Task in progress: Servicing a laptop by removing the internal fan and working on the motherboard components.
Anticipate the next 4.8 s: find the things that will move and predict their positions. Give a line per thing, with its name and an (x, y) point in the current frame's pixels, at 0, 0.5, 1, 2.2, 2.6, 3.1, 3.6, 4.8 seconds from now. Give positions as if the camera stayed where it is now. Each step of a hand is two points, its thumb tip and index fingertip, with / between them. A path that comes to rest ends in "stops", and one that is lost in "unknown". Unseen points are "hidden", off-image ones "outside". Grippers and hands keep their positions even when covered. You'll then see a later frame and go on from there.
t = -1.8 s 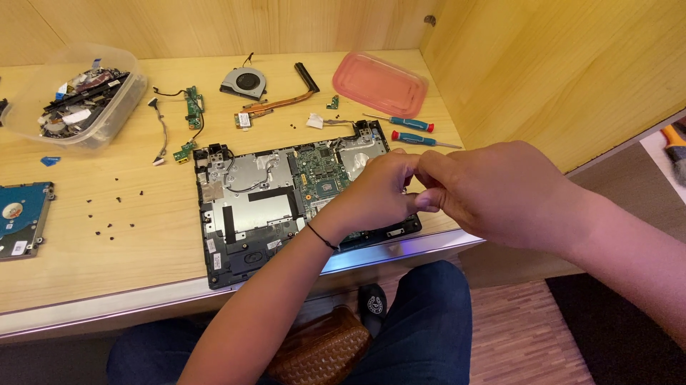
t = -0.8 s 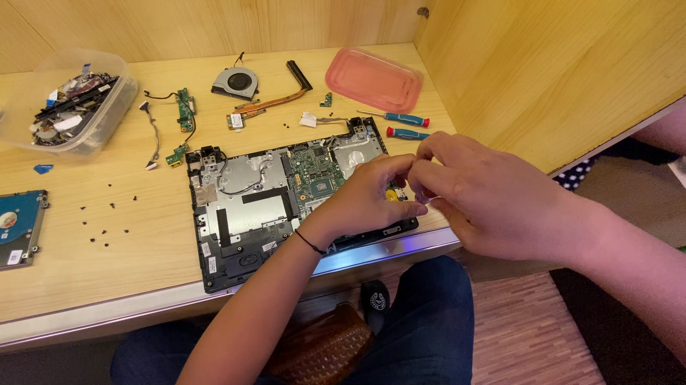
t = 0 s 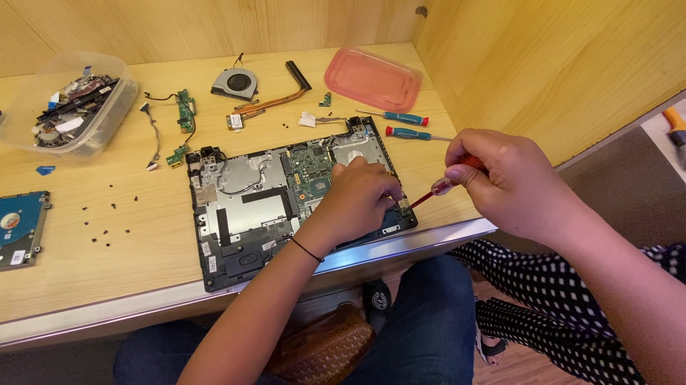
red screwdriver with clear handle: (445, 184) (432, 172) hidden (457, 172) (481, 169) (495, 207) (447, 170) (432, 168)
left hand: (389, 201)/(397, 205) (424, 193)/(426, 190) (433, 188)/(428, 172) (410, 210)/(411, 198) (416, 199)/(416, 196) (417, 178)/(425, 184) (353, 261)/(363, 258) (319, 245)/(332, 236)
right hand: (453, 171)/(453, 176) (427, 188)/(423, 183) (423, 183)/(418, 152) (483, 168)/(467, 165) (507, 169)/(497, 156) (510, 223)/(515, 217) (463, 204)/(444, 183) (389, 203)/(387, 208)

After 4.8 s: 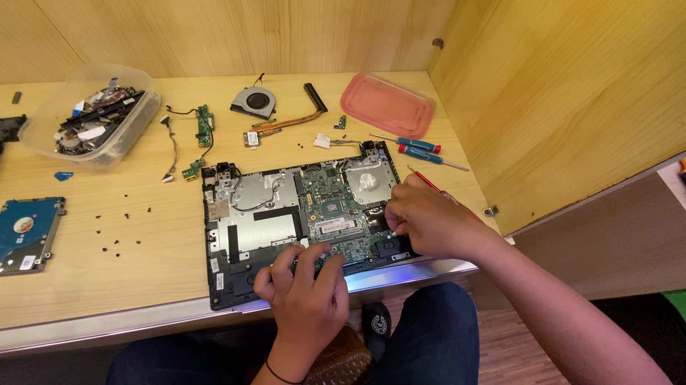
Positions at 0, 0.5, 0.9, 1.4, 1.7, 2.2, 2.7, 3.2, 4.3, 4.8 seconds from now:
left hand: (328, 269)/(343, 260) (349, 275)/(364, 252) (357, 274)/(364, 274) (348, 275)/(362, 279) (349, 274)/(362, 280) (349, 277)/(359, 284) (345, 272)/(360, 281) (353, 270)/(361, 280) (358, 272)/(362, 280) (349, 271)/(360, 280)
right hand: (400, 228)/(397, 233) (407, 226)/(399, 230) (411, 226)/(399, 232) (413, 230)/(398, 230) (415, 229)/(400, 230) (403, 231)/(400, 232) stops

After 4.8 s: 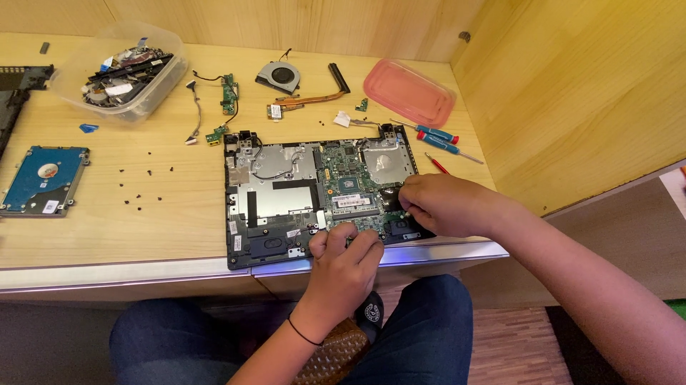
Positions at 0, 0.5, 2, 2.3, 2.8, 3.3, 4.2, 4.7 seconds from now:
opened laptop chassis with motherboard: (324, 196) (324, 196) (310, 199) stops
left hand: (365, 244)/(375, 254) (365, 243)/(372, 255) (349, 264)/(353, 270) (339, 264)/(347, 270) stops
right hand: (415, 212)/(414, 215) (418, 214)/(414, 216) (417, 224)/(411, 225) (413, 230)/(398, 219) (400, 237)/(393, 228) (395, 239)/(393, 239) (387, 236)/(387, 234) (392, 240)/(391, 237)

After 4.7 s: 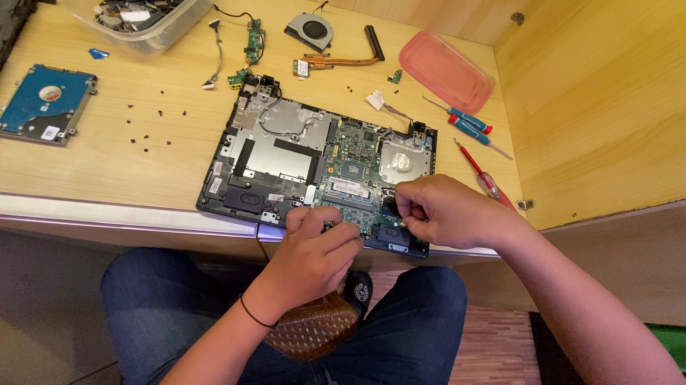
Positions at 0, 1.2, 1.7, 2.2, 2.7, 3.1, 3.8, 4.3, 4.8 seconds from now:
teal precision screwdriver with red cap: (474, 132) (511, 144) (471, 194) (476, 206) (477, 212) (543, 146) (472, 131) (483, 142) (483, 142)
left hand: (355, 245)/(356, 250) (359, 243)/(365, 240) (402, 238)/(404, 224) (398, 236)/(407, 224) (393, 240)/(408, 223) (392, 241)/(404, 224) (388, 248)/(403, 222) stops
right hand: (409, 225)/(408, 222) (501, 165)/(533, 110) (451, 207)/(506, 168) (452, 214)/(502, 193) (456, 217)/(501, 204) (524, 153)/(580, 112) (486, 146)/(491, 143) (412, 218)/(408, 220) (412, 222)/(413, 221)

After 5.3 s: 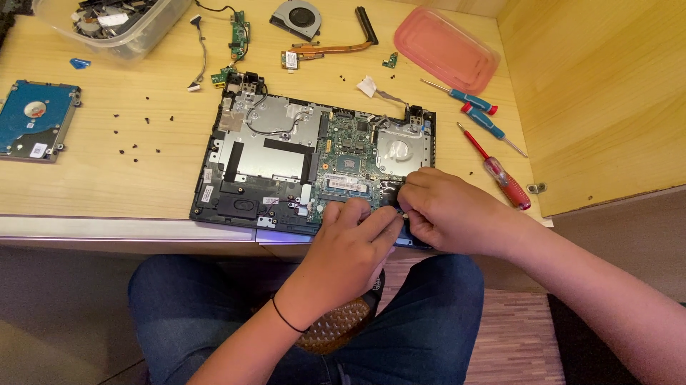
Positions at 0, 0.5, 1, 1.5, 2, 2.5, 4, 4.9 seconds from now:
right hand: (411, 216)/(413, 213) (410, 215)/(414, 214) (406, 215)/(412, 213) (413, 211)/(410, 209) (407, 218)/(386, 203) (428, 221)/(386, 200) (405, 213)/(409, 213) (410, 217)/(400, 205)

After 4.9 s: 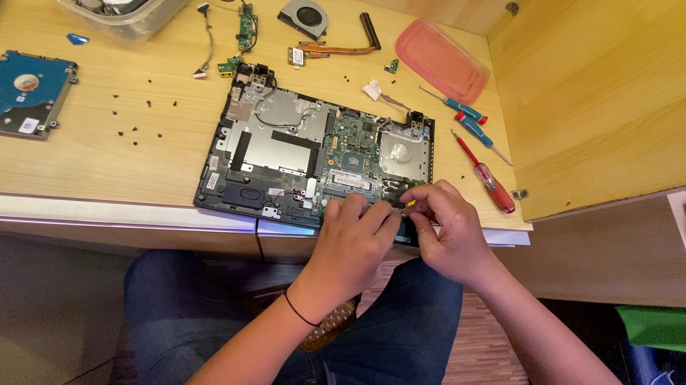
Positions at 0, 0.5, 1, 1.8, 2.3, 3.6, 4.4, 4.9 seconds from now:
red screwdriver with clear handle: (483, 173) (483, 173) (483, 173) (483, 173) (488, 174) (531, 214) (422, 164) (419, 162)
yellow coin cell battery: (411, 203) (422, 212) (451, 202) (451, 202) (451, 202) (451, 202) hidden hidden
left hand: (384, 237)/(395, 217) (390, 244)/(401, 221) (392, 250)/(399, 210) (396, 251)/(400, 211) (407, 248)/(422, 211) (376, 216)/(387, 201) (328, 197)/(332, 192) (320, 200)/(332, 191)
right hand: (412, 214)/(403, 202) (419, 221)/(415, 206) (389, 250)/(411, 210) (393, 249)/(413, 210) (493, 193)/(502, 187) (540, 235)/(553, 227) (440, 173)/(453, 172) (433, 172)/(447, 169)

